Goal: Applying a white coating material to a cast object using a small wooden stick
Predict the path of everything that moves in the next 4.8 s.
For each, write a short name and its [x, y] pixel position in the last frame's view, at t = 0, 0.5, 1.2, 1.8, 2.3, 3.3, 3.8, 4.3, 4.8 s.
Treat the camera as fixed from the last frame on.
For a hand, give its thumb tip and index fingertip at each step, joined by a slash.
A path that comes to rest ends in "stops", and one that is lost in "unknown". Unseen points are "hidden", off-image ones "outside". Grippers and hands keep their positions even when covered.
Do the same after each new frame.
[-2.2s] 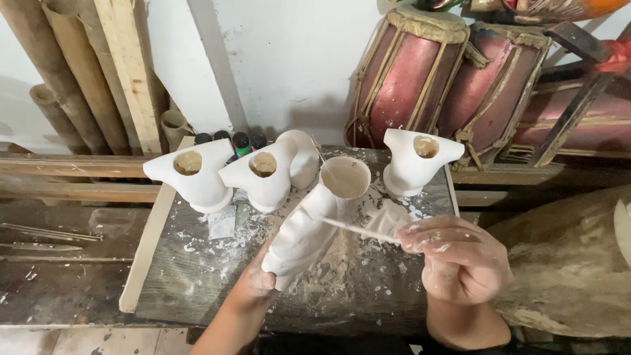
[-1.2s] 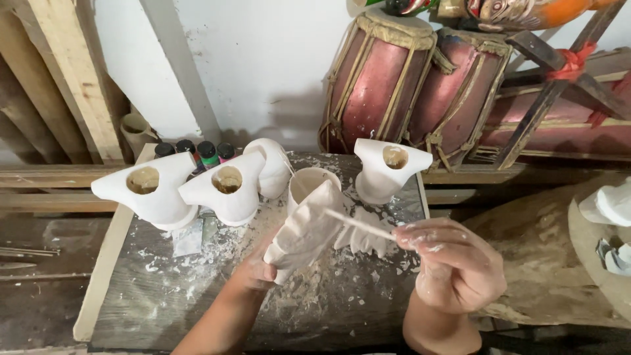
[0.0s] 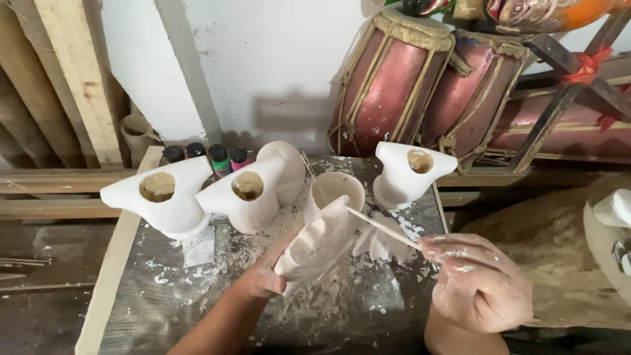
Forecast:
white carved puppet head: hidden [318, 240] [317, 242] [312, 237] [313, 236] [313, 237] [306, 233] [313, 240] [312, 237]
thin white-coated wooden stick: [404, 240] [406, 243] [399, 249] [406, 250] [402, 251] [403, 254] [396, 252] [402, 252] [407, 243]
right hand: [440, 270]/[450, 267] [438, 258]/[429, 249] [424, 263]/[403, 253] [430, 268]/[408, 257] [423, 267]/[405, 256] [425, 269]/[408, 258] [421, 270]/[396, 254] [423, 269]/[402, 255] [428, 261]/[405, 251]

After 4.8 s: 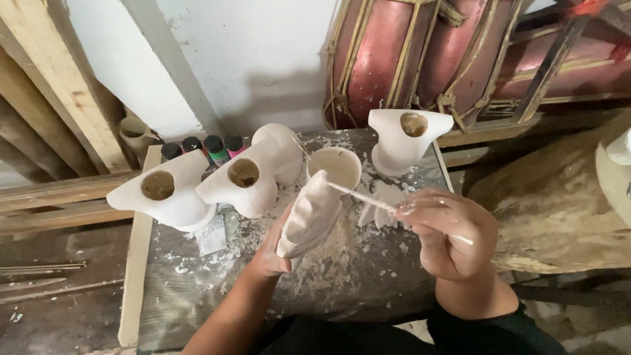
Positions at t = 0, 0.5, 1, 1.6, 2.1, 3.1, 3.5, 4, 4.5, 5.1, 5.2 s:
thin white-coated wooden stick: [397, 212] [393, 218] [388, 227] [395, 214] [391, 214] [394, 219] [386, 231] [400, 228] [370, 241] [371, 239] [394, 218]
left hand: [285, 286]/[315, 186] [286, 282]/[318, 190] [289, 289]/[316, 190] [283, 287]/[311, 193] [290, 286]/[314, 196] [331, 280]/[309, 191] [336, 262]/[299, 190] [342, 250]/[284, 199] stops
right hand: [418, 227]/[397, 220] [406, 233]/[390, 224] [403, 241]/[388, 234] [413, 234]/[400, 221] [412, 235]/[398, 221] [409, 238]/[392, 225] [406, 246]/[391, 234] [428, 255]/[410, 232] [388, 253]/[375, 246] [388, 248]/[377, 248] [409, 238]/[397, 225]

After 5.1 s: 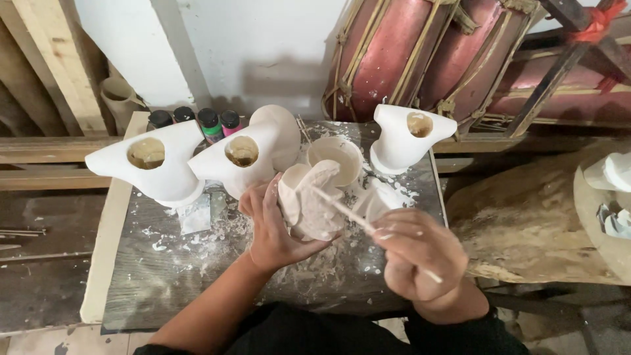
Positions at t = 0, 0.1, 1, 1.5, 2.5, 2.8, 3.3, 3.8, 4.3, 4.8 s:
white carved puppet head: [312, 201] [313, 201] [309, 202] [308, 210] [297, 207] [299, 200] [319, 205] [307, 199] [299, 199] [295, 199]
thin white-coated wooden stick: [374, 232] [401, 213] [389, 231] [398, 229] [398, 216] [424, 171] [370, 170] [378, 167] [401, 184] [366, 221]
left hand: [340, 239]/[279, 180] [339, 239]/[280, 182] [333, 242]/[279, 185] [331, 261]/[289, 182] [271, 239]/[321, 180] [279, 231]/[328, 185] [281, 228]/[328, 189] [269, 220]/[326, 189] [249, 216]/[311, 178] [234, 213]/[298, 188]
right hand: [391, 243]/[379, 241] [416, 234]/[403, 219] [404, 250]/[393, 237] [418, 247]/[402, 235] [419, 237]/[400, 223] [450, 172]/[442, 162] [359, 161]/[355, 165] [376, 150]/[374, 157] [490, 190]/[469, 183] [429, 256]/[430, 236]

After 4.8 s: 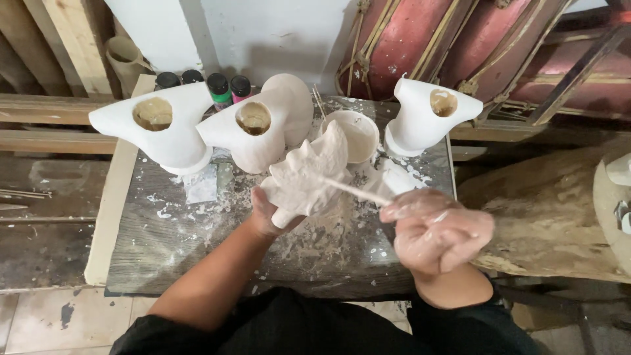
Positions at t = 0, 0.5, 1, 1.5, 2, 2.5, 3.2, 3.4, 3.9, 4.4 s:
white carved puppet head: [308, 176] [309, 176] [307, 175] [309, 176] [308, 175] [311, 178] [310, 176] [317, 180] stops
thin white-coated wooden stick: [385, 202] [401, 193] [365, 224] [390, 201] [369, 209] [402, 192] [374, 209] [345, 220] [356, 222] [379, 220]
left hand: [244, 185]/[312, 164] [250, 192]/[311, 162] [246, 177]/[299, 161] [254, 191]/[318, 157] [255, 192]/[318, 157] [256, 189]/[317, 159] [259, 178]/[318, 157] [265, 177]/[322, 157] [265, 170]/[321, 155] [266, 169]/[321, 158]
right hand: [450, 242]/[454, 221] [450, 246]/[458, 224] [416, 266]/[393, 258] [458, 234]/[452, 212] [439, 237]/[459, 210] [473, 220]/[482, 192] [440, 241]/[432, 225] [408, 259]/[378, 248] [425, 269]/[392, 256] [435, 252]/[437, 244]

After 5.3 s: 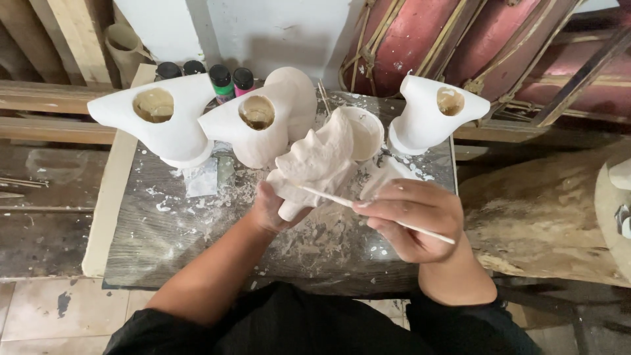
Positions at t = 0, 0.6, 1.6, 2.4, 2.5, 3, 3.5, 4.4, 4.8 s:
thin white-coated wooden stick: [373, 211] [389, 198] [410, 127] [389, 177] [385, 178] [418, 170] [433, 148] [375, 213] [398, 195]
left hand: [258, 179]/[321, 155] [254, 180]/[321, 150] [244, 177]/[313, 155] [257, 182]/[326, 146] [256, 183]/[325, 146] [255, 185]/[323, 150] [253, 183]/[319, 147] [251, 180]/[312, 156] [248, 179]/[316, 150]
right hand: [371, 218]/[355, 215] [392, 203]/[377, 198] [432, 112]/[411, 122] [464, 181]/[433, 180] [443, 185]/[416, 183] [482, 188]/[449, 180] [493, 182]/[449, 166] [413, 238]/[394, 226] [443, 215]/[427, 206]

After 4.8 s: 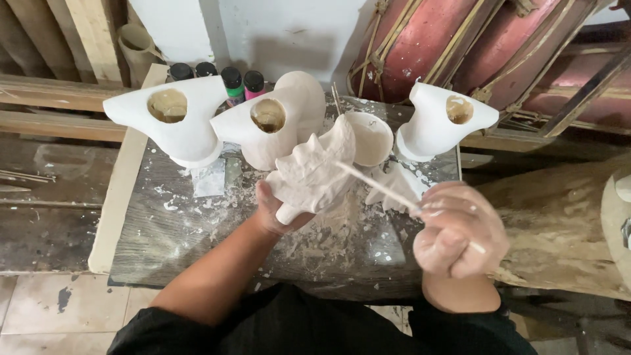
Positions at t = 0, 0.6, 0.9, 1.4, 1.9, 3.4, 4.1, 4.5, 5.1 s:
white carved puppet head: [314, 171] [323, 175] stops
thin white-coated wooden stick: [408, 205] [374, 235] [360, 236] [361, 231] [388, 232] [381, 228] [401, 225] [406, 208] [383, 217]
left hand: [258, 183]/[326, 156] [264, 186]/[322, 176] [270, 183]/[328, 170] [269, 184]/[329, 170] [271, 183]/[332, 166] [273, 188]/[338, 165] stops
right hand: [453, 227]/[437, 217] [409, 267]/[395, 255] [397, 276]/[382, 252] [393, 264]/[378, 244] [427, 267]/[409, 249] [412, 253]/[399, 244] [437, 253]/[417, 236] [445, 248]/[424, 227] [422, 260]/[401, 239]

